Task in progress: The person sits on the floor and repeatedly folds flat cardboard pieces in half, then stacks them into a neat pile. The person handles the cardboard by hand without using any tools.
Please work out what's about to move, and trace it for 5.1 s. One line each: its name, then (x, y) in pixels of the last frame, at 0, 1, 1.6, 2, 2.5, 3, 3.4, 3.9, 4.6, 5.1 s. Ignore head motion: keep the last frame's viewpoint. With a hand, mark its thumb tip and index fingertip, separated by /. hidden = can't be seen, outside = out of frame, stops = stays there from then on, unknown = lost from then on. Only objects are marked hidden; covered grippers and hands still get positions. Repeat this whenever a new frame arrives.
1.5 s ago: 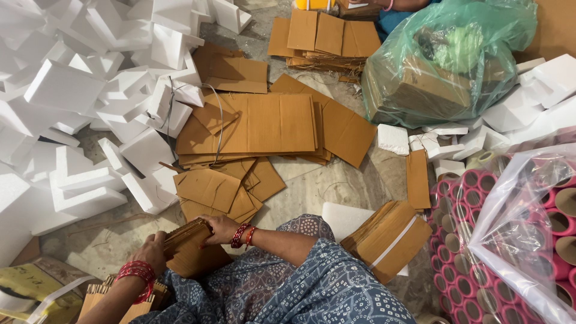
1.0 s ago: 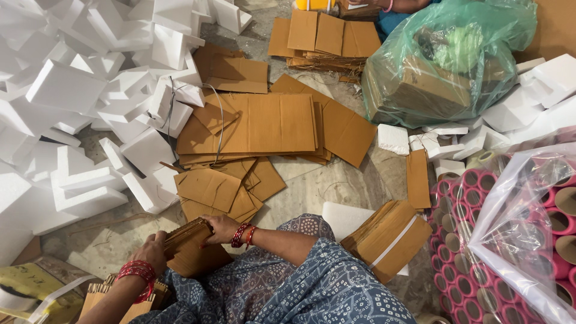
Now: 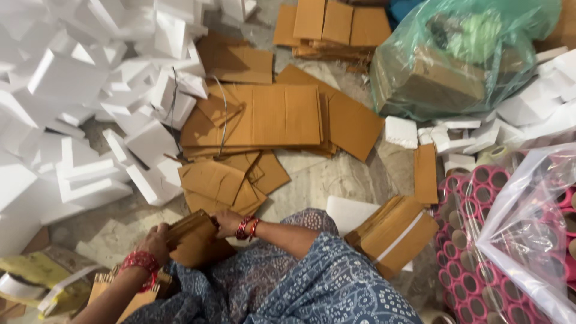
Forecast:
bunch of narrow brown cardboard pieces: (196, 239) (198, 241) (193, 237) (280, 147) (299, 176) stops
stack of long creased cardboard sheets: (255, 115) (255, 115) (255, 115) (255, 115) (255, 115) (255, 115) (245, 121) (250, 117) (236, 114) (229, 123)
left hand: (176, 243)/(168, 229) (179, 245)/(169, 235) (166, 254)/(148, 221) (164, 283)/(162, 262) (168, 283)/(167, 264) (173, 280)/(171, 262) (169, 281)/(168, 264) (159, 287)/(161, 269) (165, 280)/(166, 266) (181, 228)/(179, 216)
right hand: (210, 239)/(206, 220) (210, 248)/(205, 226) (214, 239)/(211, 220) (286, 160)/(283, 146) (266, 177)/(269, 170) (259, 176)/(262, 168) (285, 140)/(300, 132) (305, 127)/(322, 134) (263, 131)/(277, 121) (227, 165)/(240, 154)

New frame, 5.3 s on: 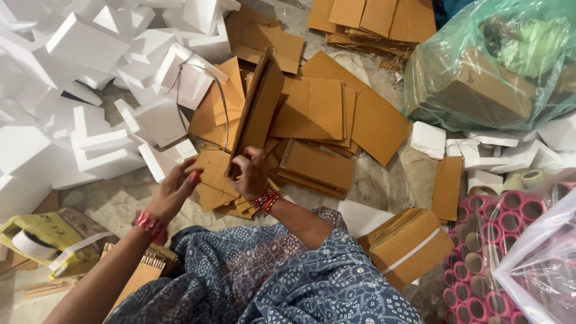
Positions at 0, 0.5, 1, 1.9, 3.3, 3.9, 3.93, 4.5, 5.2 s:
stack of long creased cardboard sheets: (245, 108) (242, 126) (265, 107) (284, 116) stops
bunch of serrated-edge cardboard pieces: hidden hidden hidden hidden (423, 79) (193, 203) (193, 209) (208, 232) (221, 224)
left hand: (194, 175)/(193, 160) (223, 177)/(217, 165) (211, 193)/(210, 179) (166, 218)/(169, 207) (150, 189)/(155, 181) (159, 203)/(159, 198) (161, 207)/(162, 201) (175, 205)/(174, 203) (176, 191)/(178, 207)
right hand: (227, 170)/(237, 157) (206, 198)/(204, 187) (264, 130)/(267, 121) (348, 138)/(355, 136) (423, 113)/(427, 101) (222, 251)/(218, 209) (236, 224)/(235, 188) (257, 171)/(253, 170) (261, 165)/(255, 163)

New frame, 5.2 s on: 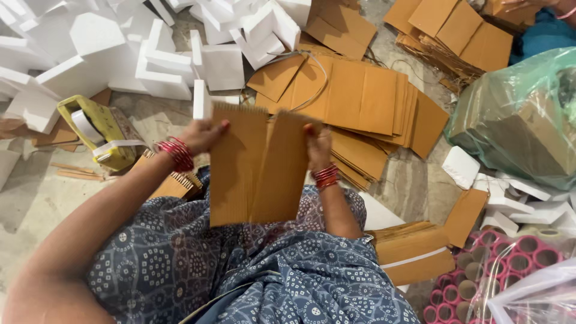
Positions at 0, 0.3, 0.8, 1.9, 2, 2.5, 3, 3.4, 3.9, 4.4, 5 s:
bunch of serrated-edge cardboard pieces: (261, 167) (259, 182) (257, 170) (349, 146) (350, 150) (353, 162) stops
single creased brown cardboard sheet: (428, 124) (428, 124) (428, 124) (428, 124) (428, 124) (428, 124) (423, 123) (455, 98) (381, 101) (302, 185) (306, 231)
left hand: (228, 124)/(224, 141) (248, 144)/(237, 161) (240, 130)/(238, 150) (228, 139)/(234, 133) (226, 139)/(231, 132) (185, 118)/(186, 114) (195, 111)/(195, 108) (210, 110)/(211, 107) (276, 67)/(274, 52) (273, 150)/(281, 140) (293, 190)/(290, 180)
right hand: (311, 125)/(302, 124) (286, 133)/(291, 135) (294, 138)/(292, 134) (349, 155)/(353, 144) (347, 158)/(357, 146) (417, 154)/(408, 159) (429, 138)/(409, 143) (454, 111)/(457, 116) (414, 150)/(413, 148) (400, 213)/(417, 191) (377, 232)/(371, 219)

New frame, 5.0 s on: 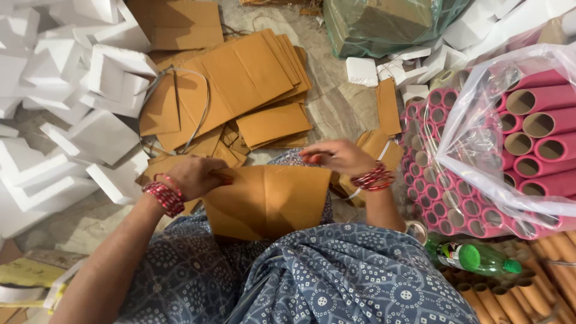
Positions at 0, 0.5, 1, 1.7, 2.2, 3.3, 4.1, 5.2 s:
single creased brown cardboard sheet: (266, 202) (258, 206) (206, 180) (236, 150) (213, 149) (269, 114) (276, 115) (276, 115)
bunch of long folded corrugated sheets: hidden hidden hidden hidden hidden hidden (287, 98) (213, 104)
left hand: (230, 181)/(223, 175) (245, 188)/(245, 182) (187, 157)/(181, 147) (183, 130)/(182, 146) (175, 131)/(169, 131) (198, 136)/(191, 124) (196, 131)/(196, 125) (147, 113)/(164, 95)
right hand: (313, 160)/(303, 155) (276, 184)/(285, 170) (379, 114)/(374, 111) (289, 136)/(289, 138) (292, 148)/(297, 152) (303, 101)/(312, 98) (298, 86)/(300, 89) (260, 170)/(266, 163)

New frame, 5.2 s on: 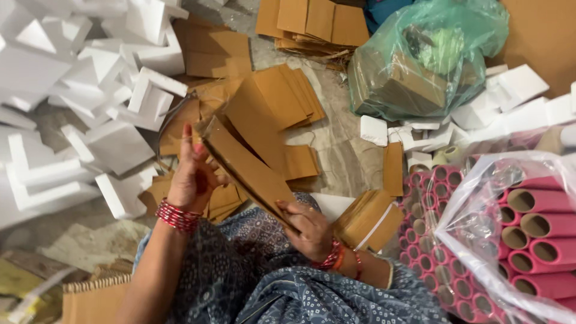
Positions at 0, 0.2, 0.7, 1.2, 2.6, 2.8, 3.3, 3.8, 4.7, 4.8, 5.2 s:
bunch of long folded corrugated sheets: (250, 153) (221, 184) (242, 211) (252, 210) (241, 217) (239, 219) (239, 206) (244, 202) (241, 209) stops
left hand: (190, 153)/(204, 133) (142, 167)/(180, 153) (196, 161)/(202, 156) (206, 182)/(192, 149) (103, 238)/(104, 226) (52, 247)/(48, 237) (187, 204)/(180, 179) (182, 199)/(186, 177) (175, 199)/(178, 202) (174, 203)/(179, 205) (135, 191)/(146, 198)
right hand: (279, 223)/(287, 219) (256, 241)/(259, 236) (290, 262)/(291, 261) (306, 264)/(285, 255) (231, 235)/(224, 214) (231, 235)/(224, 214) (226, 239)/(220, 218) (225, 239)/(220, 217) (229, 239)/(224, 217) (229, 239)/(224, 217) (230, 235)/(226, 213)

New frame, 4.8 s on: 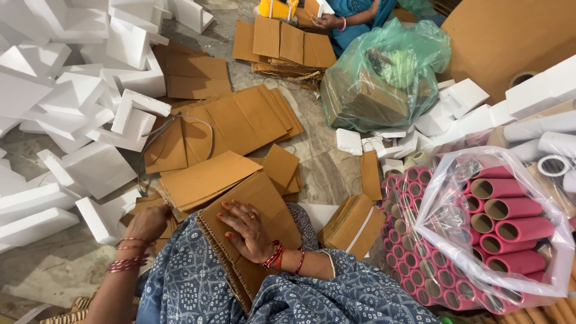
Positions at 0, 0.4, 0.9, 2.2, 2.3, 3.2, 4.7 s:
bunch of long folded corrugated sheets: (236, 207) (239, 205) (233, 213) (211, 192) (225, 237) (226, 261) (214, 251)
left hand: (163, 211)/(168, 214) (133, 191)/(143, 198) (130, 202)/(125, 190) (225, 272)/(226, 258) (240, 296)/(243, 283) (248, 251)/(224, 232) (230, 201)/(203, 186)
right hand: (226, 234)/(219, 214) (227, 230)/(222, 210) (227, 229)/(220, 211) (321, 173)/(324, 158) (317, 191)/(316, 171) (306, 234)/(304, 209) (353, 159)/(363, 147)

